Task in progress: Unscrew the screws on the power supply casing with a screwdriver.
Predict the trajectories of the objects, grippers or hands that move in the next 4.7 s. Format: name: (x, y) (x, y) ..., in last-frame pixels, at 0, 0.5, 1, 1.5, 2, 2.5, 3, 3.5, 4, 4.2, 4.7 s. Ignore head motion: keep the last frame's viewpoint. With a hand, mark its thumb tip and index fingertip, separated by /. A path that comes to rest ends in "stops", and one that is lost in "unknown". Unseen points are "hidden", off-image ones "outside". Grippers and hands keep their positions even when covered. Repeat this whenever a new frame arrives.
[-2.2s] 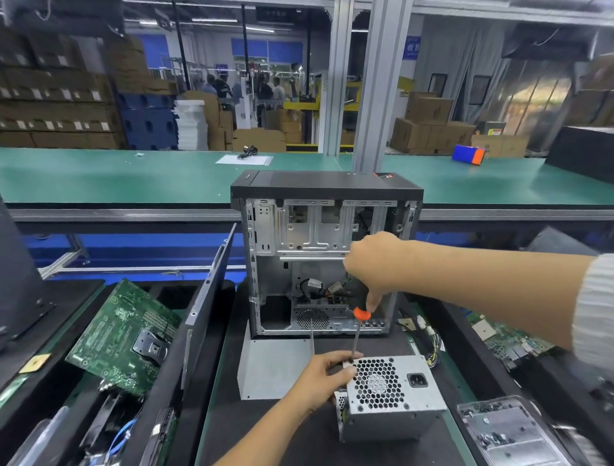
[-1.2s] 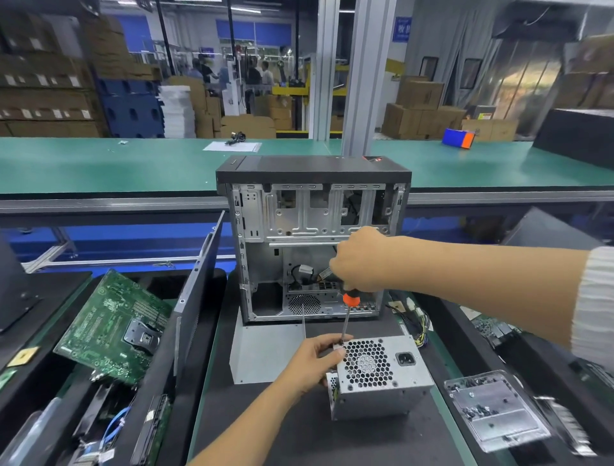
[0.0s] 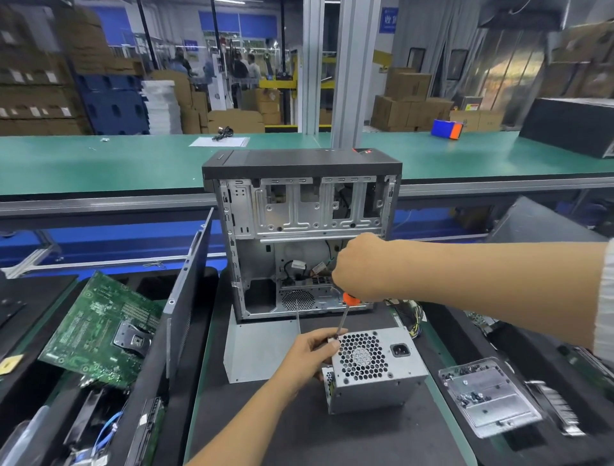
orange and black screwdriver: (351, 299) (346, 298) (343, 294) (344, 295) (348, 291) (390, 281) (401, 287) (406, 288) (409, 291) (405, 292) (387, 292)
left hand: (337, 342)/(348, 332) (339, 343)/(348, 332) (339, 343)/(349, 333) (339, 340)/(349, 333) (346, 333)/(340, 335) (331, 312)/(345, 311) (376, 322)/(364, 341) (372, 319)/(359, 335) (375, 325)/(379, 335) (374, 329)/(380, 332) (369, 333)/(379, 333)
right hand: (351, 272)/(352, 275) (345, 270)/(342, 270) (335, 267)/(312, 259) (339, 280)/(329, 263) (335, 273)/(343, 260) (383, 255)/(396, 251) (397, 263)/(410, 259) (403, 262)/(416, 260) (407, 265)/(422, 265) (400, 265)/(418, 263) (375, 277)/(377, 263)

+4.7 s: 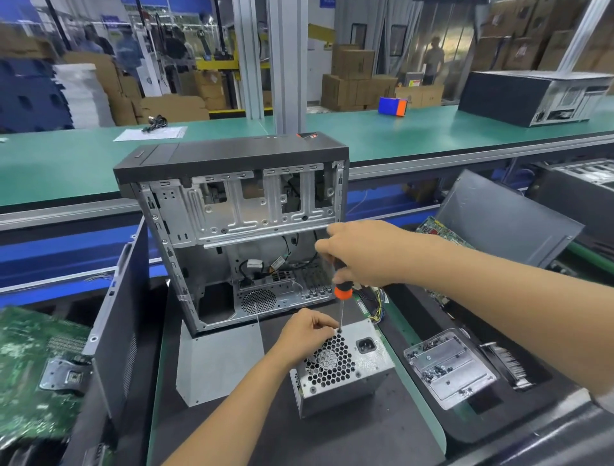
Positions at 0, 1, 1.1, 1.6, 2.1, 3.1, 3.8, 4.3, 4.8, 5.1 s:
left hand: (332, 330)/(342, 328) (352, 310)/(356, 317) (349, 307)/(354, 318) (347, 306)/(354, 315) (341, 306)/(350, 321) (340, 302)/(350, 316) (344, 305)/(352, 320) (341, 301)/(353, 310) (342, 302)/(351, 314) (344, 307)/(351, 321)
right hand: (329, 276)/(331, 260) (338, 267)/(331, 259) (339, 270)/(331, 262) (322, 245)/(348, 236) (305, 258)/(347, 240) (307, 258)/(352, 243) (338, 283)/(315, 261) (341, 253)/(329, 259) (311, 248)/(349, 243) (330, 283)/(319, 257)

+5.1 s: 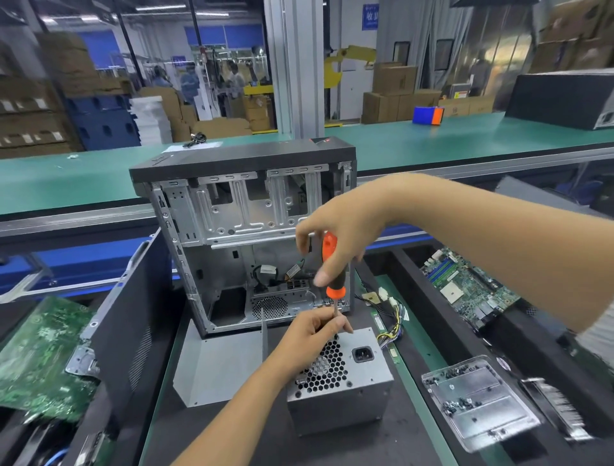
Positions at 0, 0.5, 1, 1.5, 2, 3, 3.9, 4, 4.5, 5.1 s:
orange and black screwdriver: (336, 289) (338, 287) (340, 284) (346, 276) (356, 316) (366, 333) (354, 354) (355, 353) (358, 356) (361, 354)
left hand: (344, 315)/(351, 332) (346, 325)/(346, 327) (347, 336)/(341, 333) (345, 325)/(332, 328) (325, 310)/(318, 325) (360, 366)/(359, 364) (360, 369)/(368, 380) (360, 371)/(370, 378) (366, 371)/(370, 386) (366, 369)/(373, 378)
right hand: (313, 282)/(309, 256) (350, 246)/(334, 270) (333, 263)/(322, 273) (335, 247)/(330, 252) (345, 283)/(346, 288) (360, 298)/(357, 302) (319, 299)/(379, 304) (328, 307)/(368, 302) (319, 324)/(389, 302) (312, 325)/(366, 296)

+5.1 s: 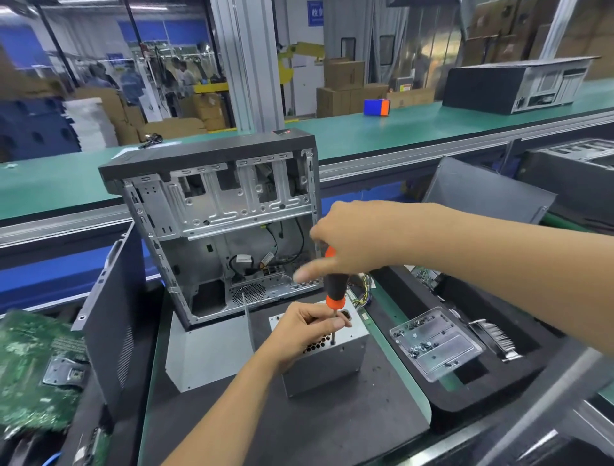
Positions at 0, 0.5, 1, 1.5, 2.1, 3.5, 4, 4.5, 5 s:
orange and black screwdriver: (336, 299) (340, 284) (334, 296) (337, 299) (330, 293) (304, 269) (295, 300) stops
left hand: (342, 321)/(348, 327) (344, 323)/(345, 331) (349, 320)/(346, 331) (346, 323)/(346, 329) (343, 320)/(344, 327) (279, 315)/(275, 332) (287, 335)/(274, 361) (290, 350)/(274, 368) (290, 350)/(274, 367)
right hand: (294, 279)/(335, 255) (323, 306)/(315, 269) (319, 305)/(308, 260) (314, 299)/(319, 251) (296, 263)/(334, 240) (298, 240)/(298, 232) (287, 274)/(286, 266) (285, 277)/(283, 268) (284, 278)/(280, 270)

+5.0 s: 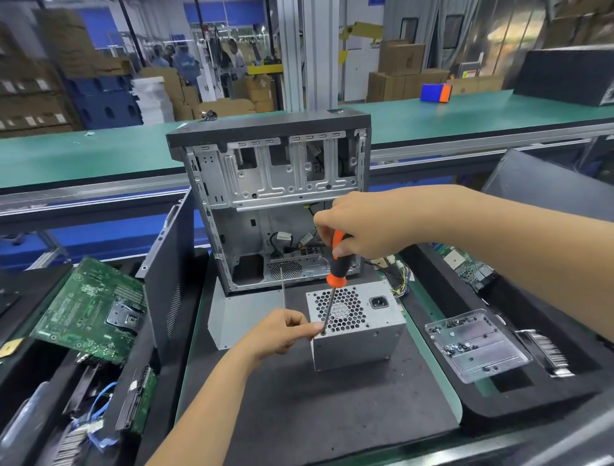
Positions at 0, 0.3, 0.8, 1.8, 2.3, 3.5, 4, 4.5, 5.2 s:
orange and black screwdriver: (337, 279) (335, 279) (332, 281) (335, 279) (332, 283) (333, 288) (327, 286) (330, 286) (318, 287)
right hand: (329, 252)/(326, 244) (326, 252)/(325, 244) (323, 253)/(322, 246) (324, 246)/(332, 236) (312, 256)/(328, 242) (291, 253)/(334, 242) (310, 281)/(306, 258) (301, 263)/(326, 242) (286, 251)/(314, 239)

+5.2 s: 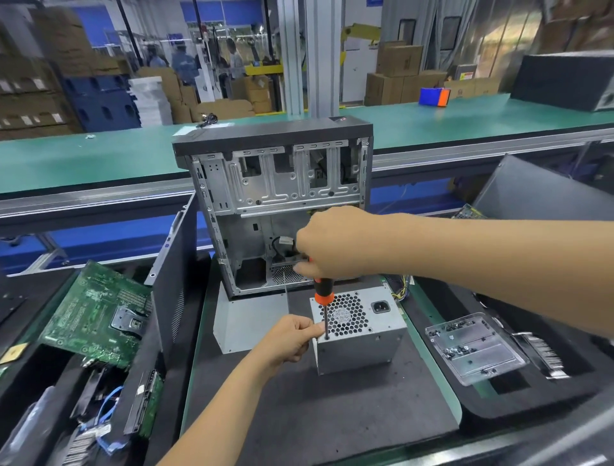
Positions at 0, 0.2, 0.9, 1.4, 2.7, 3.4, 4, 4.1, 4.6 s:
orange and black screwdriver: (324, 296) (323, 299) (334, 297) (337, 300) (333, 293) (329, 289) (328, 290) (326, 291) (323, 294)
left hand: (325, 324)/(304, 337) (326, 324)/(303, 335) (327, 321)/(312, 335) (321, 341)/(337, 337) (334, 336)/(335, 331) stops
right hand: (293, 261)/(320, 250) (327, 280)/(307, 280) (345, 283)/(321, 278) (336, 281)/(354, 279) (315, 268)/(343, 258) (329, 265)/(326, 262) (319, 262)/(329, 252) (334, 274)/(318, 261) (296, 249)/(328, 251)

